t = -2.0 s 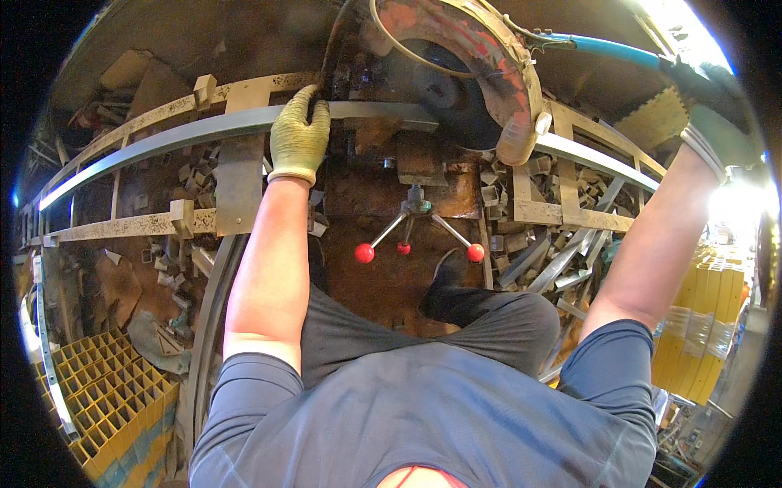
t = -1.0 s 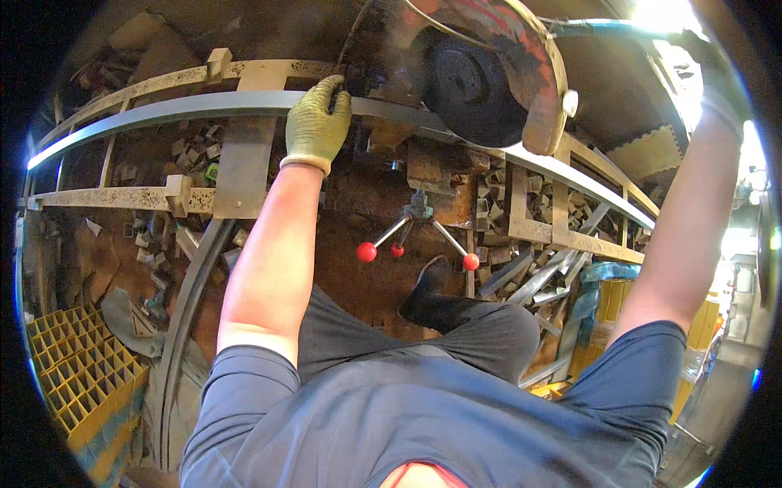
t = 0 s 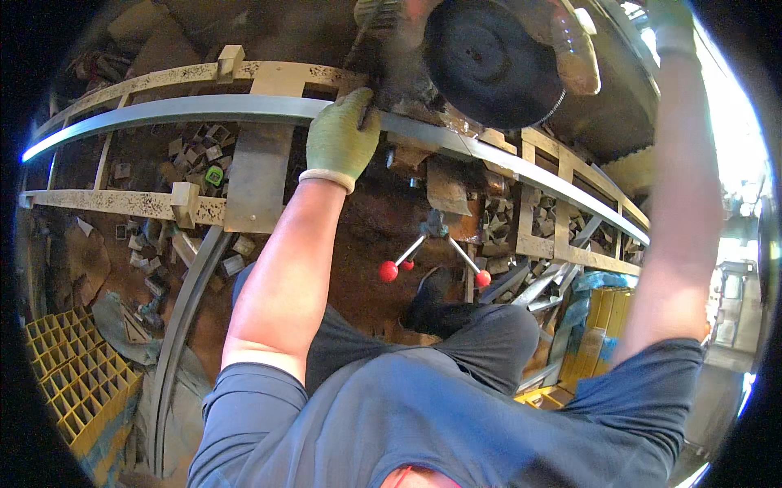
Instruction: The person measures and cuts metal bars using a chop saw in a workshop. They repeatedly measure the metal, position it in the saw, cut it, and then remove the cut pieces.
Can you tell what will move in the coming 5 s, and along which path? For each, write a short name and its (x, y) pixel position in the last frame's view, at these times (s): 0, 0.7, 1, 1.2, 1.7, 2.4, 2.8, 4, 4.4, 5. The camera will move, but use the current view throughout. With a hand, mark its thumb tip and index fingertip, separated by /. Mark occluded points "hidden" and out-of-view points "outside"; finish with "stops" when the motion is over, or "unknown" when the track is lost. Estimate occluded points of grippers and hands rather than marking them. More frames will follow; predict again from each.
three-spoke vise handle with red knobs: (434, 231) (429, 224) (413, 213) (426, 217) (441, 234) (441, 237) (441, 253) stops
square steel tube: (220, 107) (243, 124) (243, 124) (243, 124) (211, 115) (219, 104) (187, 126) (172, 318) outside outside
left hand: (375, 109)/(369, 93) (402, 245)/(384, 240) (449, 245)/(446, 250) (484, 260)/(487, 270) (309, 119)/(309, 126) (310, 91)/(311, 107) (317, 110)/(321, 123) unknown

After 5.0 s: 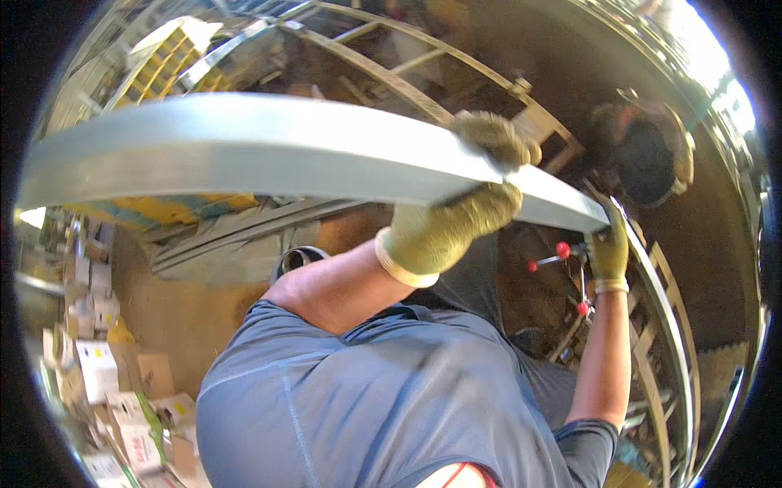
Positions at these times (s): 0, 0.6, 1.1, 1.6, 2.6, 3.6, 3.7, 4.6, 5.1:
square steel tube: (354, 152) (295, 247) (269, 226) (258, 220) (294, 212) (358, 191) stops
left hand: (516, 200)/(506, 137) (337, 227)/(340, 206) (301, 213)/(305, 207) (275, 211)/(281, 204) (319, 195)/(323, 205) (397, 198)/(400, 196) (410, 180)/(415, 177) (635, 259)/(648, 247) (655, 276)/(660, 270)
right hand: (590, 224)/(600, 196) (553, 168)/(542, 143) (482, 182)/(474, 157) (416, 189)/(403, 173) (468, 207)/(463, 187) (547, 229)/(551, 213) (573, 245)/(581, 231) (656, 302)/(649, 296) (669, 320)/(667, 309)

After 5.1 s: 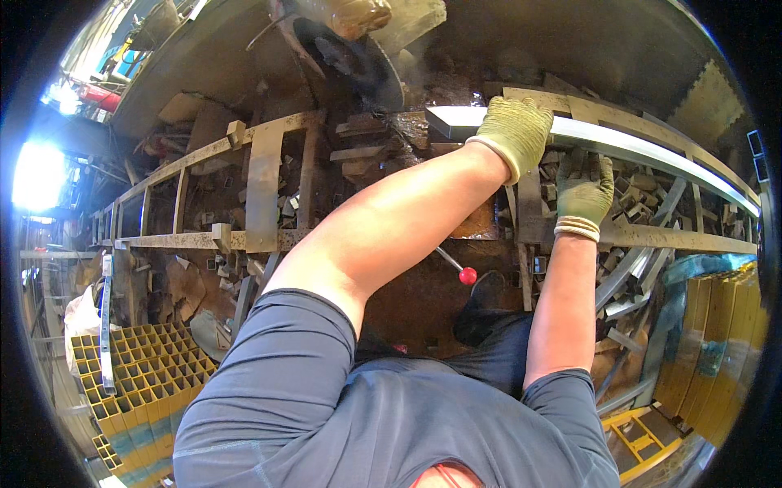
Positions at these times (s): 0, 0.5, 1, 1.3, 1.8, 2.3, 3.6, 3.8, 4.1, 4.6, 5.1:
square steel tube: (641, 149) (646, 169) (624, 172) (550, 158) (422, 155) (364, 145) (316, 154) (292, 154) (230, 177) (247, 160) (202, 175)
left hand: (535, 136)/(536, 120) (518, 143)/(503, 140) (359, 199)/(372, 158) (255, 196)/(262, 164) (371, 188)/(369, 145) (246, 177)/(248, 150) (302, 165)/(308, 138) (279, 166)/(287, 148) (225, 179)/(229, 159) (234, 175)/(249, 154) (248, 173)/(257, 147)
right hand: (607, 158)/(594, 145) (595, 160)/(582, 151) (580, 160)/(558, 155) (598, 160)/(575, 150) (510, 162)/(495, 155) (570, 151)/(549, 138) (533, 135)/(519, 140) (519, 138)/(511, 147) (510, 139)/(509, 151) (493, 145)/(495, 167) (503, 148)/(495, 158)

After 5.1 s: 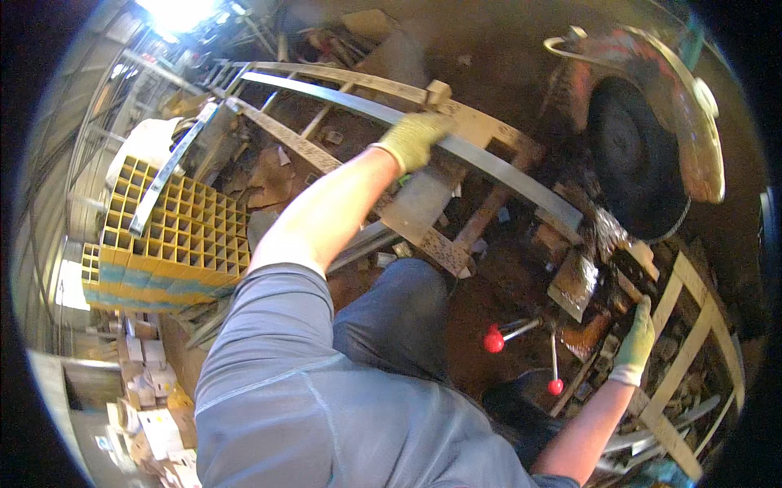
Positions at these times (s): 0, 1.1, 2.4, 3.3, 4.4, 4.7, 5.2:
square steel tube: (385, 115) (523, 316) (447, 429) outside outside outside outside
left hand: (424, 141)/(449, 124) (444, 241)/(493, 237) (334, 225)/(361, 211) outside outside outside/(512, 485) (482, 432)/(508, 422)
right hand: (647, 298)/(633, 295) (546, 386)/(593, 360) outside outside outside outside outside

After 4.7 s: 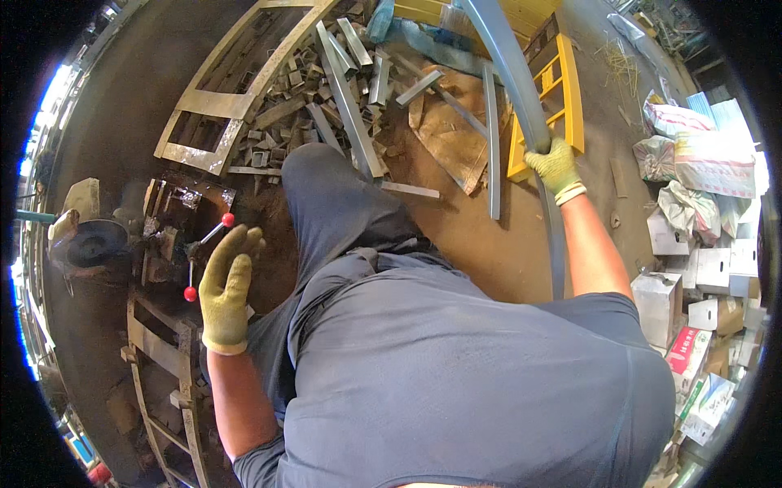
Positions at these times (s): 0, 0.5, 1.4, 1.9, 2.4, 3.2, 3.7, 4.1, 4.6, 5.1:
square steel tube: (540, 140) (529, 175) (520, 205) (506, 176) (344, 31) stops
left hand: (240, 256)/(241, 228) (237, 276)/(233, 256) (207, 291)/(204, 275) (189, 316)/(185, 302) (203, 306)/(197, 290) (240, 292)/(231, 277) (223, 292)/(216, 279) (228, 284)/(223, 266) (209, 273)/(208, 254) (190, 259)/(189, 236)
right hand: (525, 153)/(529, 136) (517, 194)/(526, 181) (492, 229)/(497, 219) (492, 202)/(496, 190) (443, 208)/(442, 204) (398, 132)/(397, 130) (259, 21)/(260, 30) outside outside (227, 20)/(220, 24)

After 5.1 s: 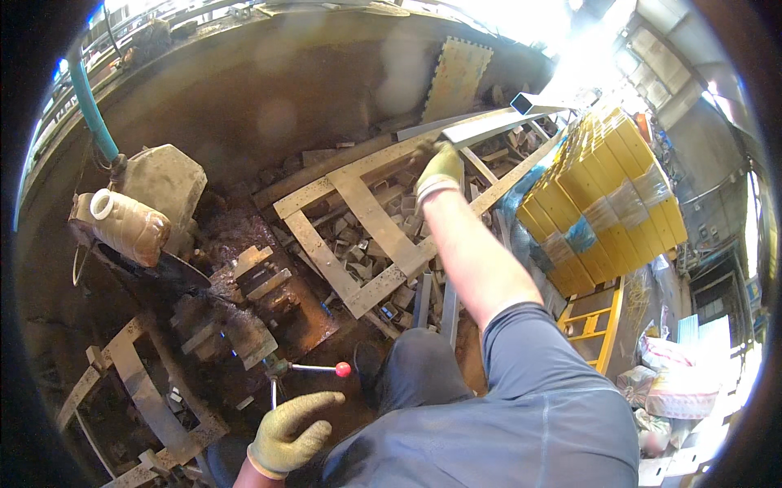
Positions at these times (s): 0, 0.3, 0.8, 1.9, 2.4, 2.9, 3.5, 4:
long square steel tube: (519, 117) (495, 131) (472, 148) (421, 164) (395, 176) (387, 185) (392, 183) (394, 185)
left hand: (322, 427)/(323, 398) (308, 404)/(304, 373) (220, 416)/(212, 391) (232, 391)/(225, 373) (242, 387)/(239, 369) (242, 386)/(234, 367) (248, 387)/(239, 364) (276, 405)/(265, 383)
right hand: (422, 143)/(414, 141) (367, 203)/(356, 194) (393, 190)/(385, 188) (327, 234)/(316, 208) (307, 246)/(296, 225) (296, 258)/(272, 243) (289, 261)/(268, 245) (285, 261)/(267, 248)

